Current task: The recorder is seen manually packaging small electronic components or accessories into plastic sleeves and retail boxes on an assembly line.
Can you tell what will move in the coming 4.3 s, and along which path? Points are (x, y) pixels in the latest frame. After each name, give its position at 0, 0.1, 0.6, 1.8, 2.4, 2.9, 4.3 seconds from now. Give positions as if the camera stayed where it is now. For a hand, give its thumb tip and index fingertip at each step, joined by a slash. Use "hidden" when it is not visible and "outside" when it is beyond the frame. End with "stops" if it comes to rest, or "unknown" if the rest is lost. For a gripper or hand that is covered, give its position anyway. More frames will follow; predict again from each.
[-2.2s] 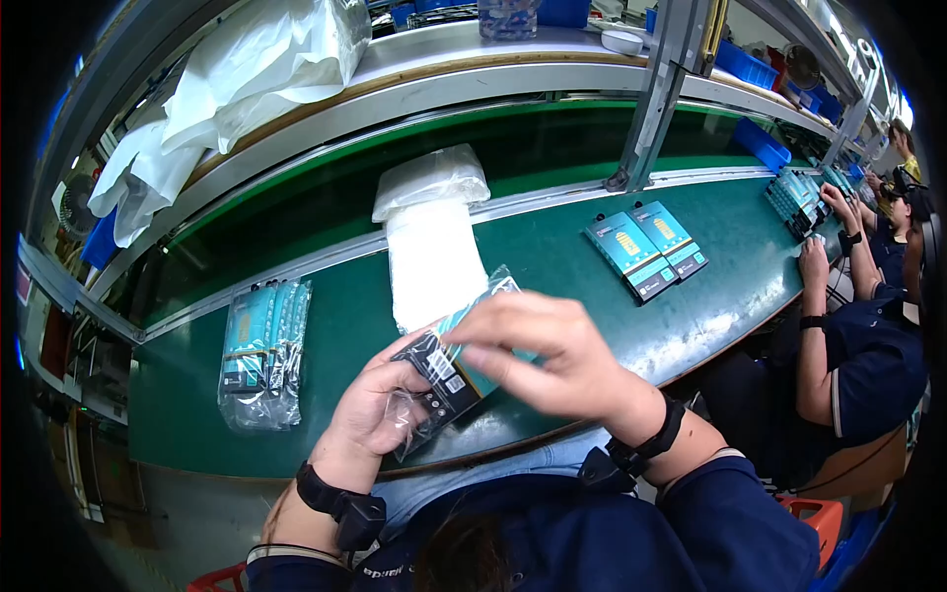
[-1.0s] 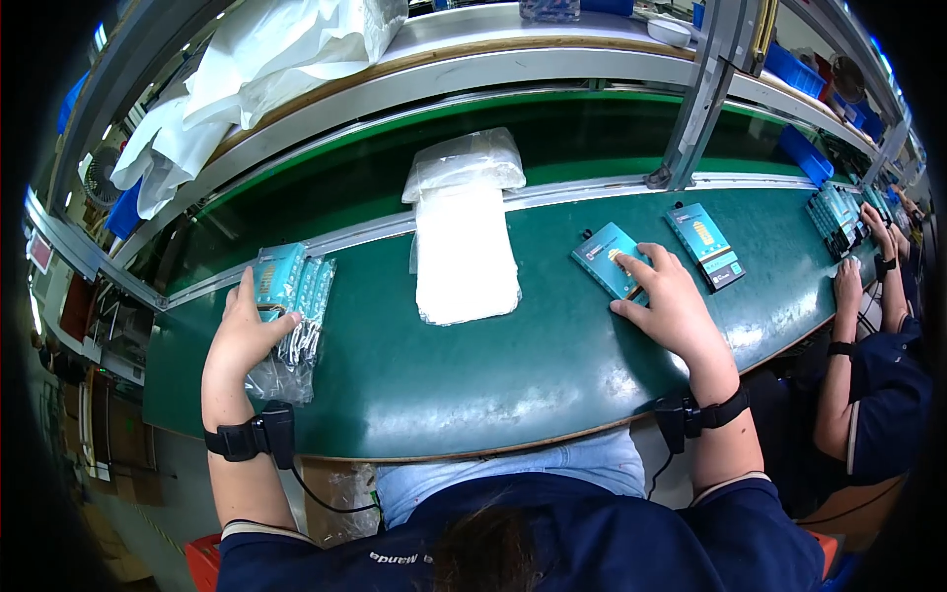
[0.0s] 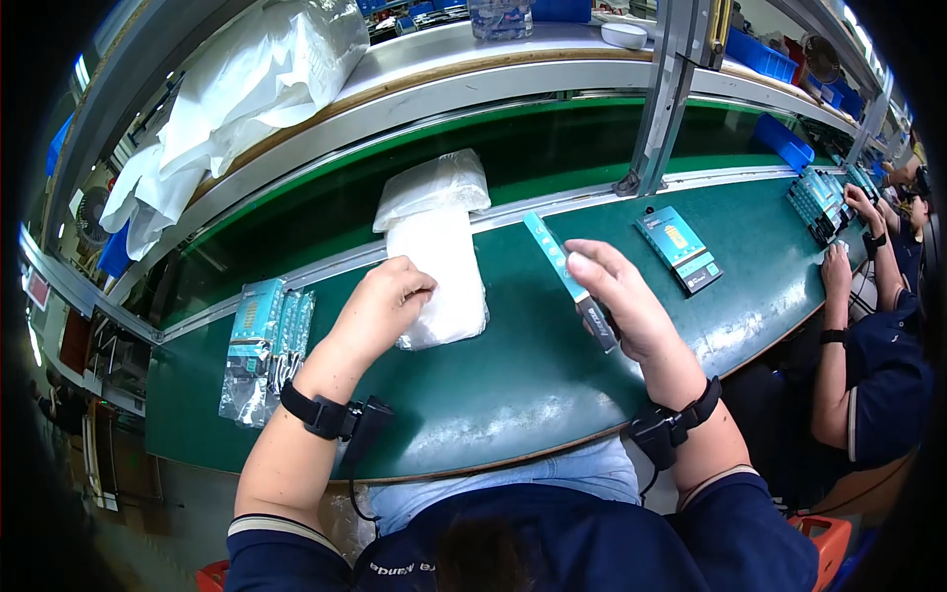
teal retail box: (571, 281) (538, 305) (466, 348) (446, 325) (496, 352) (428, 377) hidden
teal retail box: (678, 249) (678, 249) (678, 249) (678, 249) (678, 249) (678, 249) (597, 287)
clear plastic sleeve: (440, 289) (435, 291) (428, 277) (441, 295) (505, 336) (426, 380) hidden
left hand: (424, 296)/(431, 284) (429, 310)/(436, 297) (414, 313)/(425, 298) (431, 349)/(456, 321) (442, 373)/(469, 329) (375, 414)/(397, 352) (379, 215)/(349, 193)
right hand: (567, 267)/(563, 260) (546, 271)/(528, 287) (475, 324)/(456, 301) (471, 384)/(487, 266) (439, 459)/(388, 463) (496, 324)/(498, 323) (591, 319)/(615, 278)

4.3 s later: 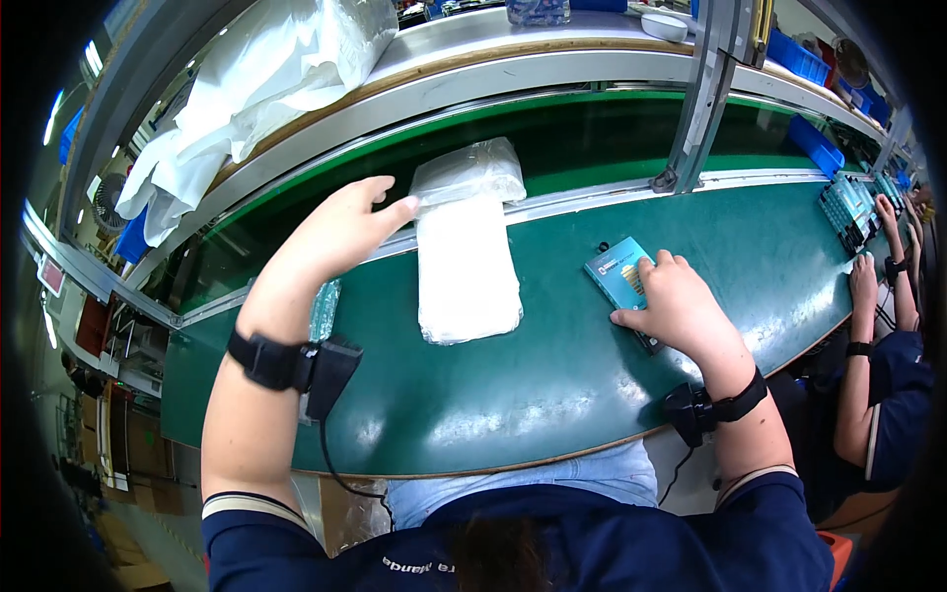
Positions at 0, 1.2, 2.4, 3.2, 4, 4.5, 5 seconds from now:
teal retail box: (629, 286) (579, 286) (490, 326) (485, 337) (489, 342) (493, 306) (450, 279)
clear plastic sleeve: hidden hidden (453, 283) (456, 274) (454, 278) (456, 271) (444, 255)
left hand: (408, 204)/(376, 181) (453, 284)/(451, 238) (429, 298)/(439, 277) (426, 279)/(431, 271) (429, 287)/(434, 279) (446, 287)/(449, 278) (433, 285)/(452, 261)
right hand: (622, 318)/(647, 277) (585, 244)/(555, 276) (506, 295)/(482, 281) (493, 311)/(475, 282) (487, 318)/(482, 281) (501, 283)/(524, 287) (475, 335)/(494, 236)

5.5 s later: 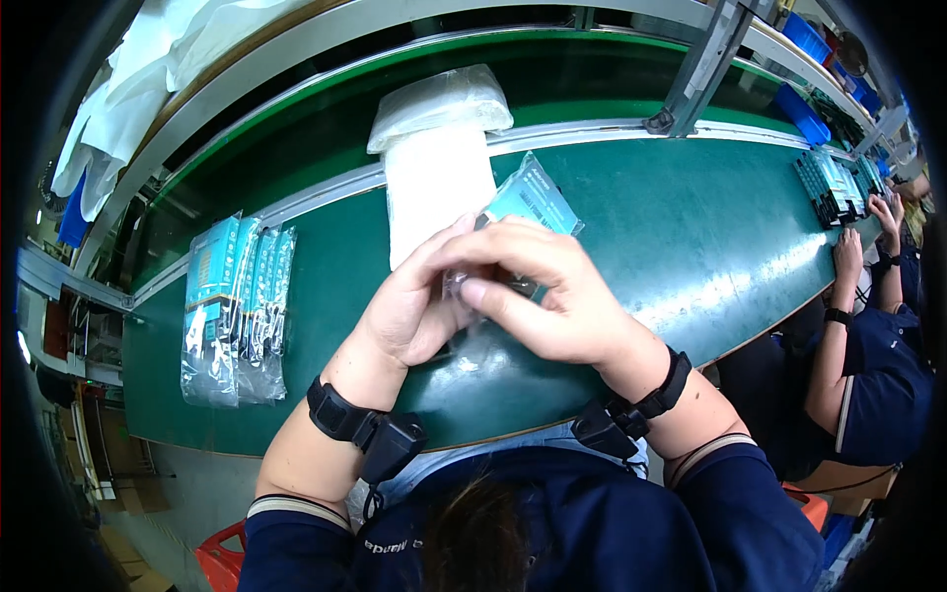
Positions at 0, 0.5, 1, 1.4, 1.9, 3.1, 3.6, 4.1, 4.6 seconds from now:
teal retail box: (521, 219) (471, 247) (157, 243) (200, 253) (199, 269) stops
clear plastic sleeve: (515, 229) (463, 258) (158, 265) (201, 275) (200, 299) stops
left hand: (456, 222)/(497, 219) (409, 300)/(435, 234) (162, 309)/(141, 259) (207, 286)/(183, 255) (512, 352)/(517, 359) (354, 199)/(363, 209) (358, 216)/(362, 223) (365, 216)/(368, 221) (354, 227)/(358, 231)
right hand: (490, 281)/(458, 257) (542, 193)/(533, 194) (565, 188)/(569, 176) (575, 170)/(572, 175) (570, 164)/(572, 160) (557, 177)/(565, 177) (544, 182)/(549, 184) (545, 178)/(550, 178) (733, 139)/(757, 123)

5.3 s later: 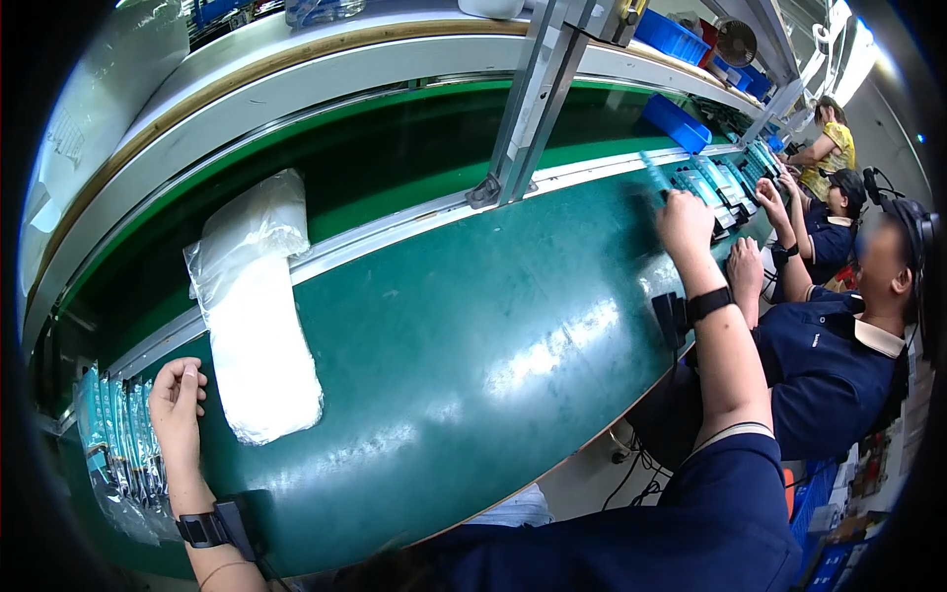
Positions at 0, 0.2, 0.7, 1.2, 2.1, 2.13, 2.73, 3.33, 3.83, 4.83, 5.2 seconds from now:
teal retail box: (661, 188) (524, 263) (400, 346) (319, 309) (284, 480) (285, 474) (292, 432) (289, 436) (296, 446) (290, 436) (300, 399)
left hand: (189, 367)/(195, 363) (199, 375)/(197, 352) (237, 384)/(234, 358) (220, 260)/(195, 230) (240, 384)/(240, 371) (241, 383)/(240, 369) (238, 380)/(237, 367) (239, 384)/(241, 368) (228, 376)/(233, 363) (211, 366)/(216, 358) (221, 380)/(220, 356)
right hand: (670, 211)/(672, 212) (549, 308)/(560, 294) (398, 370)/(411, 290) (322, 247)/(292, 305) (275, 468)/(241, 417) (269, 458)/(243, 409) (270, 408)/(264, 358) (262, 415)/(261, 367) (271, 425)/(259, 371) (266, 410)/(259, 371) (281, 368)/(282, 338)

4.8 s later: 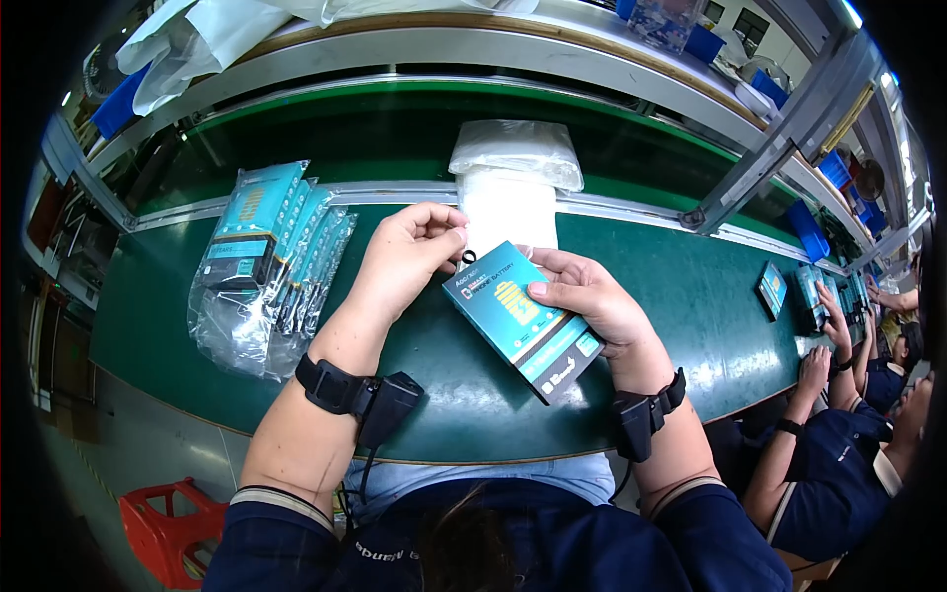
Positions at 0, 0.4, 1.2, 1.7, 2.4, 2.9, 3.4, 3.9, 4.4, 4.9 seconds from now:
teal retail box: (524, 320) (538, 295) (522, 305) (533, 285) (495, 276) (562, 409) (276, 208) (248, 214) (232, 225) (232, 225)
teal retail box: hidden (774, 363) (774, 363) (774, 363) (774, 363) (774, 363) (774, 363) (774, 363) (761, 295) (754, 285)
teal retail box: (771, 290) (771, 290) (771, 290) (771, 290) (771, 290) (771, 290) (771, 290) (771, 290) (771, 290) (751, 301)
clear plastic sleeve: (506, 234) (501, 241) (504, 239) (507, 236) (449, 225) (563, 429) (263, 244) (237, 250) (222, 256) (222, 256)
left hand: (463, 230)/(465, 227) (465, 247)/(474, 227) (461, 232)/(465, 223) (479, 255)/(488, 243) (469, 250)/(483, 237) (528, 384)/(561, 390) (199, 317)/(184, 220) (259, 255)/(246, 218) (470, 163)/(426, 147) (480, 179)/(475, 171)
right hand: (534, 285)/(511, 257) (554, 260)/(539, 242) (536, 274)/(513, 250) (546, 257)/(540, 251) (520, 359)/(545, 248) (596, 433)/(576, 437) (574, 509)/(566, 457) (767, 314)/(781, 300) (747, 290)/(766, 276) (741, 292)/(761, 272)

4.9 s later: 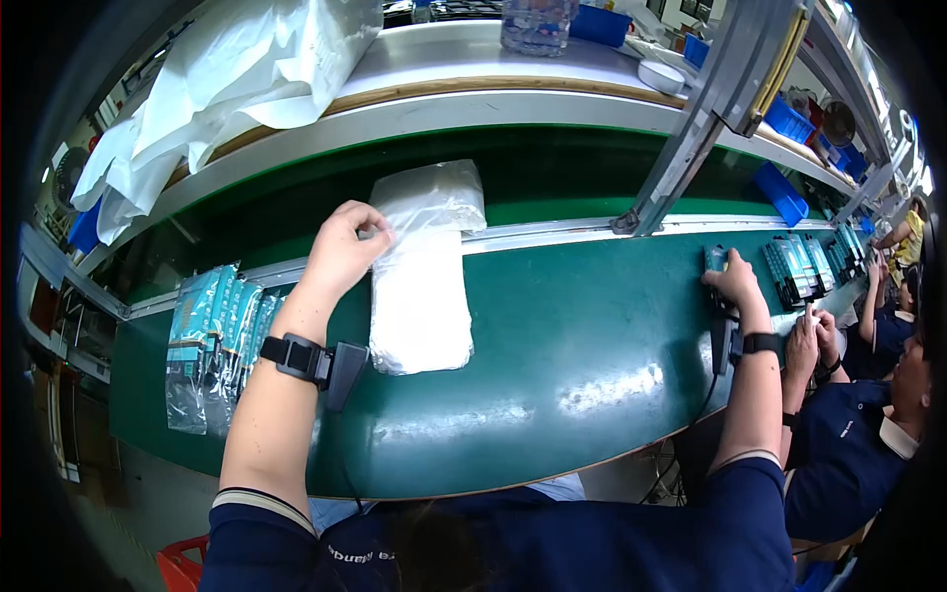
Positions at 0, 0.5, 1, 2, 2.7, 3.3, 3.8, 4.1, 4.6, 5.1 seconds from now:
teal retail box: (718, 271) (576, 347) (466, 384) (448, 384) (440, 354) (395, 309) (381, 376) (218, 337) (186, 323) (197, 321)
teal retail box: (719, 287) (566, 363) (586, 365) stops
clear plastic sleeve: hidden hidden (417, 304) (417, 304) (410, 304) (390, 302) (378, 378) (219, 342) (188, 351) (210, 356)
left hand: (386, 239)/(383, 231) (400, 313)/(410, 299) (404, 317)/(405, 309) (378, 314)/(385, 305) (391, 331)/(397, 314) (383, 344)/(412, 328) (331, 364)/(377, 342) (196, 399)/(186, 321) (164, 320)/(157, 276) (157, 296)/(189, 303)
right hand: (705, 281)/(727, 253) (569, 382)/(576, 312) (476, 350)/(453, 344) (448, 352)/(436, 321) (447, 327)/(455, 321) (423, 380)/(443, 272) (337, 464)/(285, 422) (385, 365)/(358, 352) (265, 361)/(286, 333) (212, 296)/(230, 304)

